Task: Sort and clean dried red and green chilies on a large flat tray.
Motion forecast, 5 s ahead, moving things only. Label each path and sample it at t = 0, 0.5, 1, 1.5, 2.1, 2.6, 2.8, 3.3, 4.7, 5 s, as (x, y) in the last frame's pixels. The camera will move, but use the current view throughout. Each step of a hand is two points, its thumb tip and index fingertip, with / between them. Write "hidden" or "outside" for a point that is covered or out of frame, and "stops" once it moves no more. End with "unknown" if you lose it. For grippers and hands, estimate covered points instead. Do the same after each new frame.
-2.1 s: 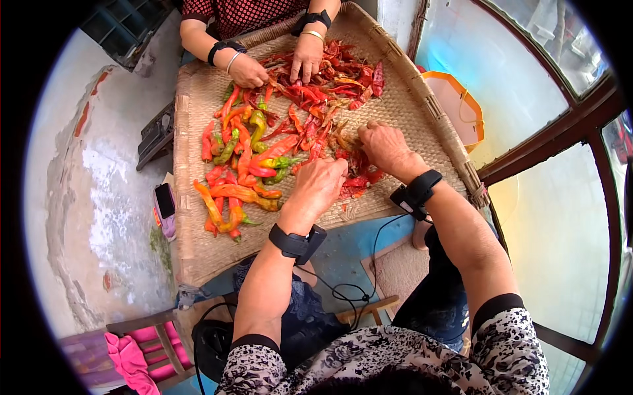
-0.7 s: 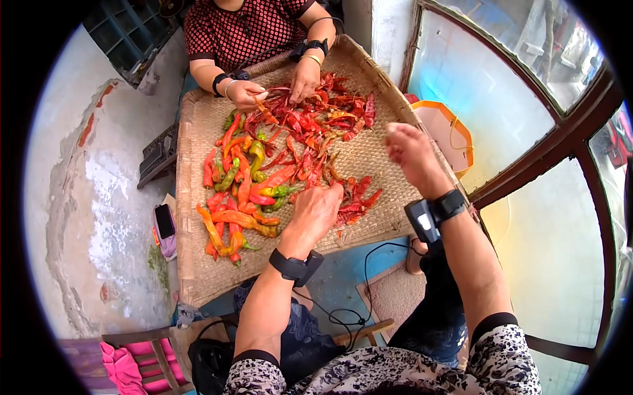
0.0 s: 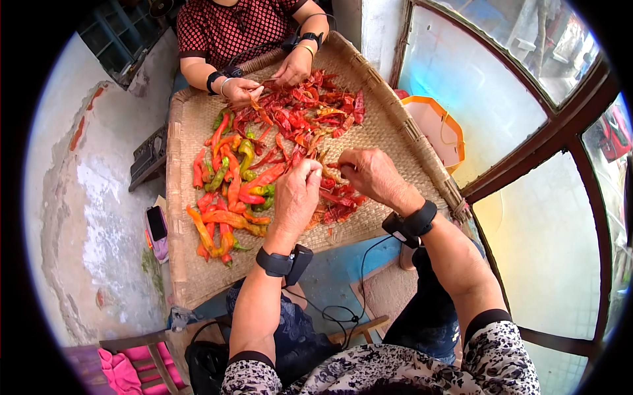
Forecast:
dark red dried chili: (322, 166) (326, 169) (339, 169) hidden hidden hidden hidden hidden hidden hidden
brownish dried chili: hidden hidden hidden hidden (341, 177) (390, 121) (441, 110) hidden hidden hidden
wrinkled red dried chili: hidden hidden hidden hidden hidden hidden hidden hidden (341, 203) (337, 185)
left hand: (319, 171)/(317, 169) (334, 182)/(326, 170) (327, 182)/(323, 173) (328, 183)/(323, 180) (331, 178)/(328, 173) (321, 184)/(325, 171) (322, 184)/(327, 173) (323, 171)/(325, 161) (333, 205)/(330, 197) (327, 189)/(324, 185)
right hand: (346, 170)/(344, 165) (337, 170)/(339, 169) (348, 163)/(351, 167) (431, 108)/(425, 108) (338, 186)/(334, 173) (386, 129)/(386, 133) (433, 111)/(430, 113) (335, 185)/(332, 171) (355, 180)/(349, 177) (357, 179)/(355, 177)

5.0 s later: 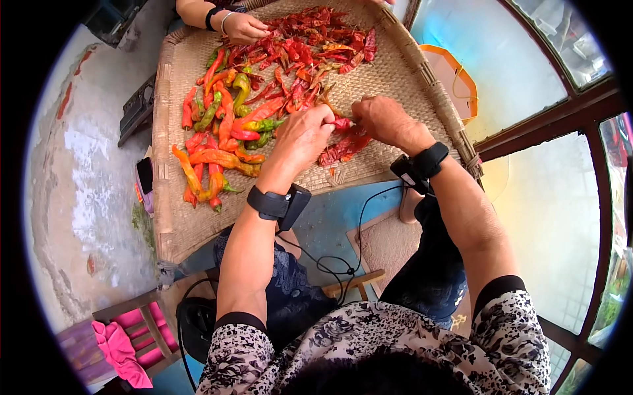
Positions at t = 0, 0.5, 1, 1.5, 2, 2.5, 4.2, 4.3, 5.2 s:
wrinkled red dried chili: (342, 123) (373, 72) hidden hidden hidden hidden hidden hidden hidden
slim red dried chili: hidden hidden hidden hidden hidden hidden (373, 73) (385, 62) hidden
left hand: (331, 125)/(328, 122) (316, 95)/(317, 100) (328, 105)/(329, 108) (342, 139)/(338, 124) (318, 137)/(317, 127) (324, 119)/(322, 116) (319, 103)/(319, 101) (315, 103)/(315, 100) (318, 113)/(317, 107)
right hand: (364, 119)/(362, 117) (394, 78)/(392, 79) (362, 90)/(364, 95) (401, 56)/(406, 52) (331, 150)/(328, 123) (335, 125)/(339, 116) (394, 69)/(395, 70) (407, 60)/(408, 62) (374, 73)/(368, 69)

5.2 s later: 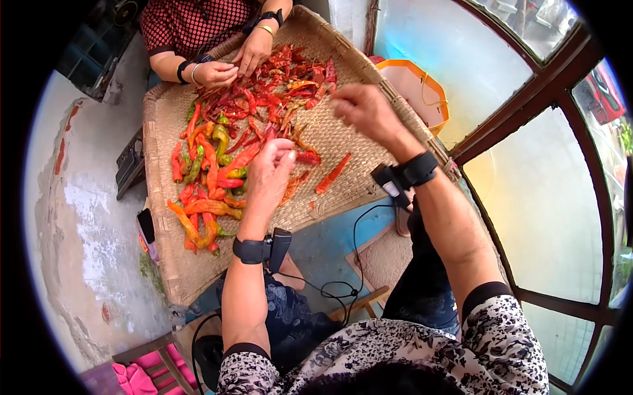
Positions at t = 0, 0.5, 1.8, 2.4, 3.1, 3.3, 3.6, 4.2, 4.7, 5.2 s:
orange dried chili: hidden hidden (335, 143) (326, 134) (422, 80) hidden hidden hidden hidden hidden
flat red dried chili: hidden hidden hidden hidden hidden hidden hidden (330, 162) (385, 101) hidden
left hand: (292, 153)/(291, 147) (324, 186)/(316, 184) (308, 167)/(307, 151) (296, 163)/(291, 161) (306, 162)/(303, 160) (305, 163)/(302, 161) (317, 165)/(314, 160) (305, 156)/(306, 147) (292, 148)/(291, 137) (299, 148)/(301, 140)
right hand: (336, 105)/(331, 101) (338, 158)/(328, 146) (393, 84)/(391, 76) (333, 131)/(334, 127) (423, 81)/(420, 86) (400, 87)/(399, 86) (340, 158)/(327, 141) (347, 156)/(345, 152) (388, 79)/(391, 87) (329, 124)/(328, 122)

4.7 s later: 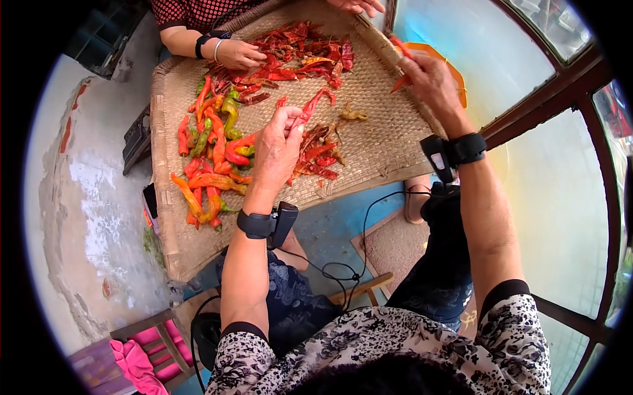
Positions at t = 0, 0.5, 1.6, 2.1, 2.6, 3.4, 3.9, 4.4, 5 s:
long smooth red chili: hidden (316, 110) (314, 98) (308, 98) (312, 98) (294, 91) (288, 86) (274, 85) (261, 85)
shriveled yellow chili: (353, 114) (353, 114) (353, 114) (331, 120) (370, 72) hidden hidden hidden hidden
small curved red chili piece: hidden hidden (328, 96) (328, 96) (328, 96) (328, 96) (328, 96) (328, 96) (395, 47)
left hand: (301, 125)/(300, 114) (308, 125)/(311, 118) (307, 116)/(306, 117) (302, 117)/(303, 117) (305, 118)/(304, 119) (288, 110)/(291, 113) (283, 108)/(285, 109) (270, 106)/(273, 107) (258, 103)/(263, 104)
right hand: (404, 60)/(407, 69) (340, 102)/(340, 100) (394, 83)/(391, 76) (355, 111)/(355, 109) (391, 74)/(393, 70) (353, 112)/(351, 114) (414, 69)/(413, 67) (344, 107)/(337, 100) (402, 68)/(397, 53)

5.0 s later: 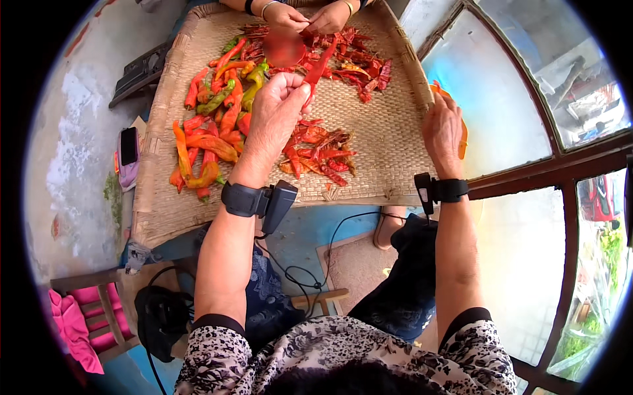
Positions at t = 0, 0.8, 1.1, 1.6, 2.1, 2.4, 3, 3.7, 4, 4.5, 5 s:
long smooth red chili: (318, 69) (389, 104) (468, 112) hidden hidden hidden hidden hidden hidden hidden hidden
broad red dried chili: hidden hidden hidden hidden (336, 118) (439, 92) hidden hidden hidden hidden hidden
reddish-brown dried chili: hidden hidden hidden hidden hidden (343, 140) (340, 138) (465, 107) hidden hidden hidden
short red dried chili: hidden hidden hidden hidden hidden hidden hidden (331, 101) (367, 126) hidden hidden
left hand: (308, 85)/(310, 87) (312, 124)/(316, 112) (308, 135)/(314, 117) (320, 133)/(326, 124) (339, 103)/(338, 100) (315, 120)/(319, 112) (310, 128)/(317, 123) (326, 106)/(322, 102) (353, 132)/(351, 124) (314, 138)/(308, 133) (265, 90)/(254, 91)
right hand: (434, 109)/(435, 94) (398, 100)/(390, 107) (469, 110)/(470, 109) (395, 125)/(392, 119) (340, 135)/(341, 134) (440, 99)/(431, 100) (349, 147)/(354, 141) (460, 104)/(452, 105) (363, 131)/(359, 135) (465, 114)/(455, 115) (369, 128)/(369, 130)

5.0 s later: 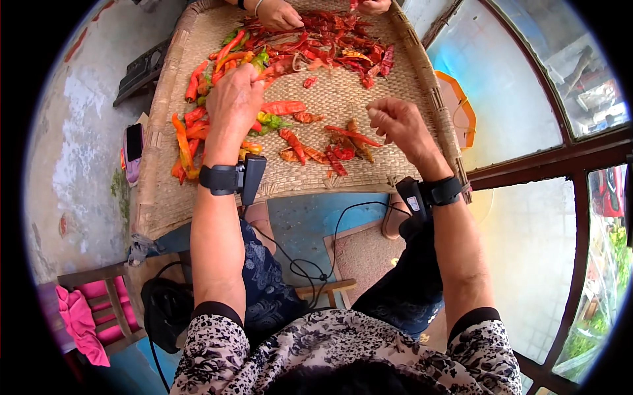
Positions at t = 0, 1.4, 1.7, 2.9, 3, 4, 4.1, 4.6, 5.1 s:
small orange dried chili: hidden hidden hidden hidden hidden (344, 121) (352, 105) hidden hidden
left hand: (260, 81)/(249, 82) (263, 71)/(265, 64) (236, 73)/(236, 67) (335, 101)/(337, 86) (338, 102)/(341, 86) (343, 106)/(343, 96) (346, 108)/(340, 92) (308, 106)/(309, 88) (320, 103)/(323, 98)
right hand: (368, 113)/(369, 116) (405, 90)/(401, 99) (362, 102)/(359, 113) (361, 117)/(362, 113) (363, 114)/(365, 110) (346, 125)/(345, 130) (363, 115)/(361, 123) (428, 92)/(420, 92) (408, 88)/(404, 96)

